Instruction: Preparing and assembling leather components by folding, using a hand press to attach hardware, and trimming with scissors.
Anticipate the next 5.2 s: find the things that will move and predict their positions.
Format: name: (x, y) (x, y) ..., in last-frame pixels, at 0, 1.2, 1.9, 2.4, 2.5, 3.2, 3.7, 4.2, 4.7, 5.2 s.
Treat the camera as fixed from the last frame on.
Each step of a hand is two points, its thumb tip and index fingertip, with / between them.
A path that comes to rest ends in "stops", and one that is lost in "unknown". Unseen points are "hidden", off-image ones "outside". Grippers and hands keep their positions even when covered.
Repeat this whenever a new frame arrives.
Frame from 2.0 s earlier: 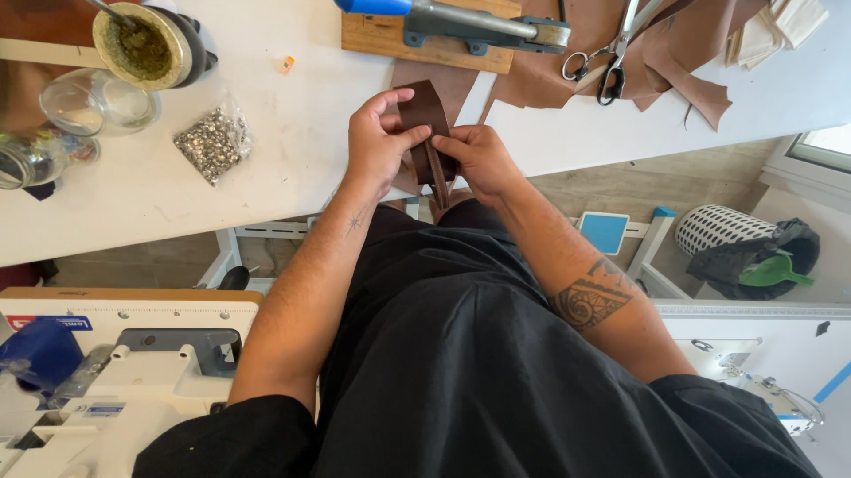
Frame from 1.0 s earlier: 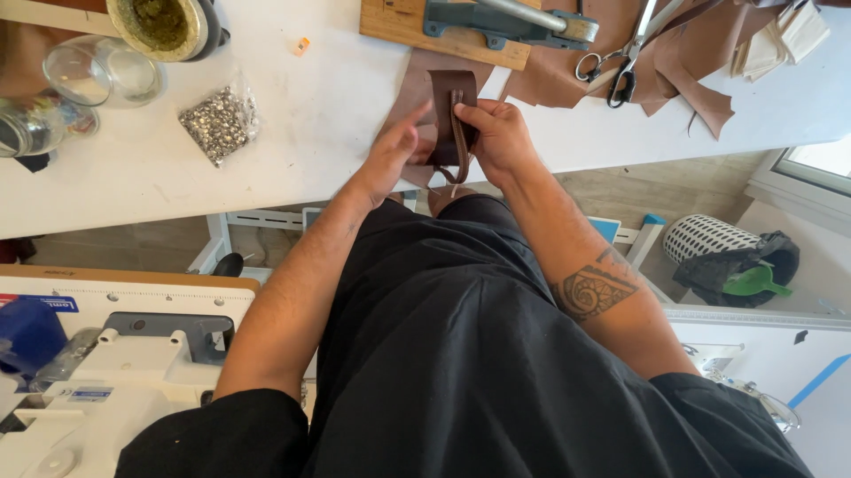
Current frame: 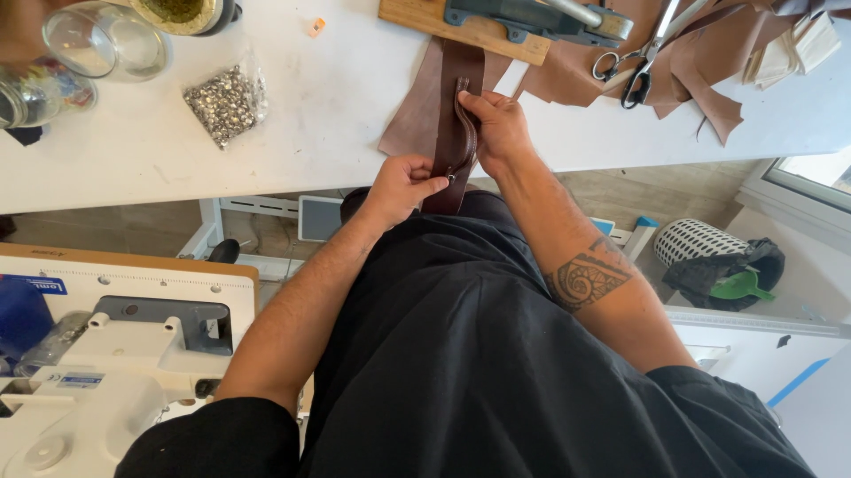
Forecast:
dark brown leather strip with riveted handle: (455, 130) (451, 140) (453, 141) (453, 143) (454, 144) (441, 138) stops
left hand: (457, 184)/(450, 171) (437, 175)/(448, 179) (438, 176)/(451, 179) (438, 177)/(449, 183) (438, 177)/(449, 183) (421, 129)/(430, 117) (438, 114)/(422, 132) (445, 121)/(412, 135) (438, 115)/(412, 130) (438, 118)/(431, 122)
right hand: (459, 96)/(459, 100) (454, 100)/(455, 111) (454, 102)/(453, 110) (455, 104)/(453, 113) (456, 105)/(452, 113) (451, 126)/(438, 125) (439, 126)/(435, 134) (443, 111)/(449, 134) (443, 126)/(429, 127) (440, 135)/(428, 130)

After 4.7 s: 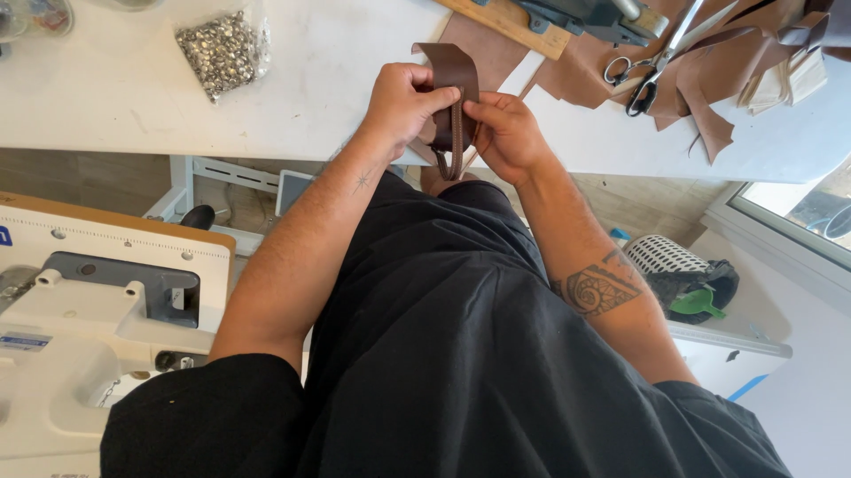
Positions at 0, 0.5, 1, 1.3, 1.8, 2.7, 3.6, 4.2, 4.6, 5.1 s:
dark brown leather strip with riveted handle: (453, 122) (456, 122) (465, 115) (469, 120) (467, 126) (468, 129) (471, 113) (469, 116) (465, 115) (459, 109)
left hand: (459, 92)/(433, 104) (459, 96)/(452, 99) (466, 92)/(458, 50) (473, 85)/(472, 69) (465, 98)/(472, 87) (469, 111)/(470, 103) (467, 85)/(476, 74) (477, 82)/(480, 74) (472, 79)/(469, 63) (467, 78)/(464, 62)
right hand: (465, 104)/(449, 104) (460, 114)/(448, 107) (471, 102)/(472, 116) (476, 102)/(488, 122) (472, 108)/(465, 116) (462, 115)/(491, 132) (473, 98)/(462, 99) (472, 94)/(466, 99) (467, 89)/(459, 89) (464, 81)/(479, 99)

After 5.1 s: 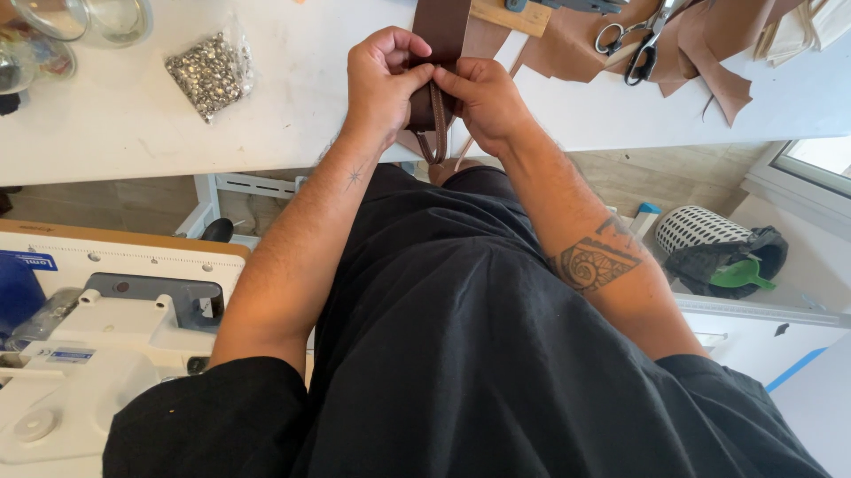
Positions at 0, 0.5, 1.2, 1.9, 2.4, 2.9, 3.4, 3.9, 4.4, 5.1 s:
dark brown leather strip with riveted handle: (431, 101) (437, 103) (431, 115) (435, 105) (440, 100) (443, 100) (460, 75) (477, 72) (469, 72) (472, 66)
left hand: (436, 68)/(428, 52) (409, 115)/(421, 99) (393, 149)/(402, 138) (404, 146)/(389, 115) (417, 134)/(406, 135) (415, 138)/(408, 98) (450, 77)/(449, 82) (462, 84)/(463, 80) (447, 83)/(455, 85) (449, 91)/(447, 95)
right hand: (434, 71)/(450, 88) (460, 56)/(444, 63) (460, 78)/(454, 77) (467, 77)/(462, 80) (468, 78)/(466, 84) (475, 78)/(474, 92) (466, 79)/(464, 91) (463, 85)/(464, 99) (461, 89)/(472, 101) (474, 74)/(482, 103)

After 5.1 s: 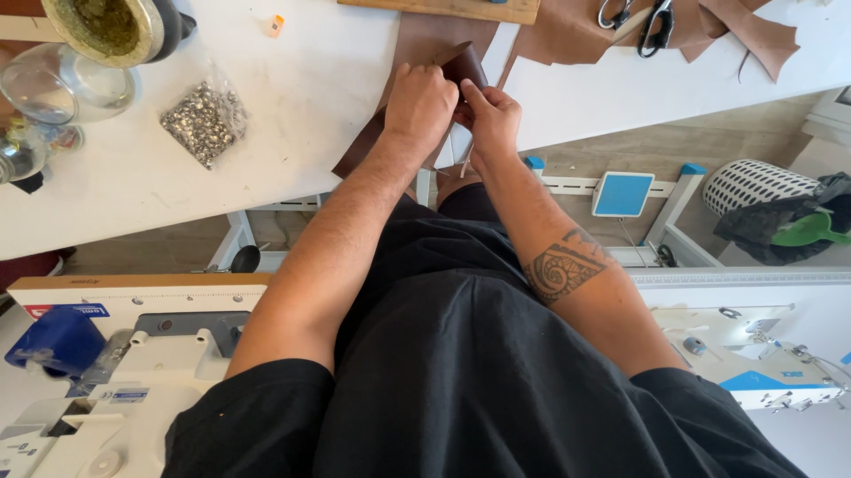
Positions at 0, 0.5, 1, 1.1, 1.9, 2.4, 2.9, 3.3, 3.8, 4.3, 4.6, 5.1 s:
dark brown leather strip with riveted handle: (461, 69) (468, 79) (463, 66) (457, 67) (390, 107) (398, 105) stops
left hand: (442, 97)/(441, 102) (429, 107)/(436, 108) (443, 92)/(447, 96) (444, 88)/(445, 96) (422, 75)/(420, 65) (379, 144)/(336, 130) (334, 132)/(335, 129) (356, 142)/(356, 131) (431, 115)/(431, 105) (449, 109)/(435, 101) stops
right hand: (463, 79)/(476, 109) (504, 67)/(534, 49) (472, 97)/(466, 85) (453, 95)/(455, 83) (436, 77)/(441, 80) (435, 86)/(433, 81) (431, 87)/(433, 81) (431, 87)/(434, 80) (425, 92)/(425, 83) stops

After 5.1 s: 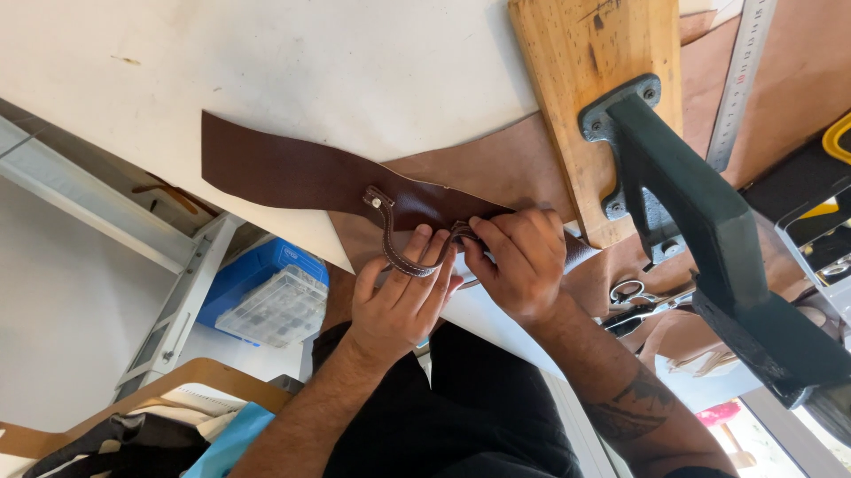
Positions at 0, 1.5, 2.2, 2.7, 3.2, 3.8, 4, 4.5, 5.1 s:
left hand: (460, 275)/(457, 247) (476, 277)/(469, 234) (470, 272)/(466, 236) (466, 271)/(467, 236) (469, 272)/(472, 240) (473, 275)/(477, 240) (474, 273)/(479, 240) (478, 276)/(480, 242) (471, 300)/(481, 289)
right hand: (464, 232)/(470, 224) (477, 228)/(484, 221) (481, 225)/(479, 228) (485, 236)/(479, 235) (490, 233)/(483, 238) (493, 242)/(492, 244) stops

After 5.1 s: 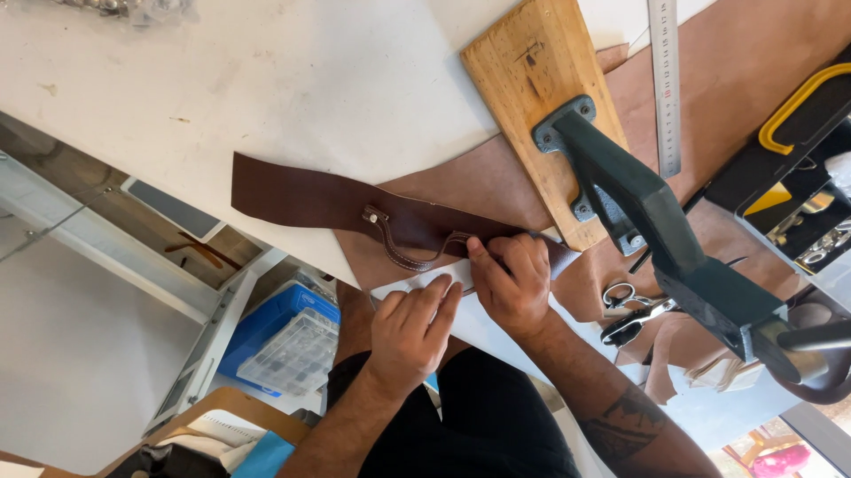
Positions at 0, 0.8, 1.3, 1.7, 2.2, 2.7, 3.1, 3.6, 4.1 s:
left hand: (453, 297)/(463, 287) (459, 239)/(472, 250) (459, 247)/(462, 264) (467, 244)/(464, 263) (457, 250)/(456, 247) (461, 233)/(454, 235) (467, 249)/(464, 254) (447, 254)/(457, 262) (452, 294)/(463, 286)
right hand: (474, 248)/(471, 247) (473, 254)/(473, 257) (465, 246)/(470, 237) (468, 244)/(465, 249) (465, 244)/(469, 249) (470, 250)/(473, 255) (471, 244)/(474, 246) (459, 263)/(472, 260) (453, 254)/(475, 253)

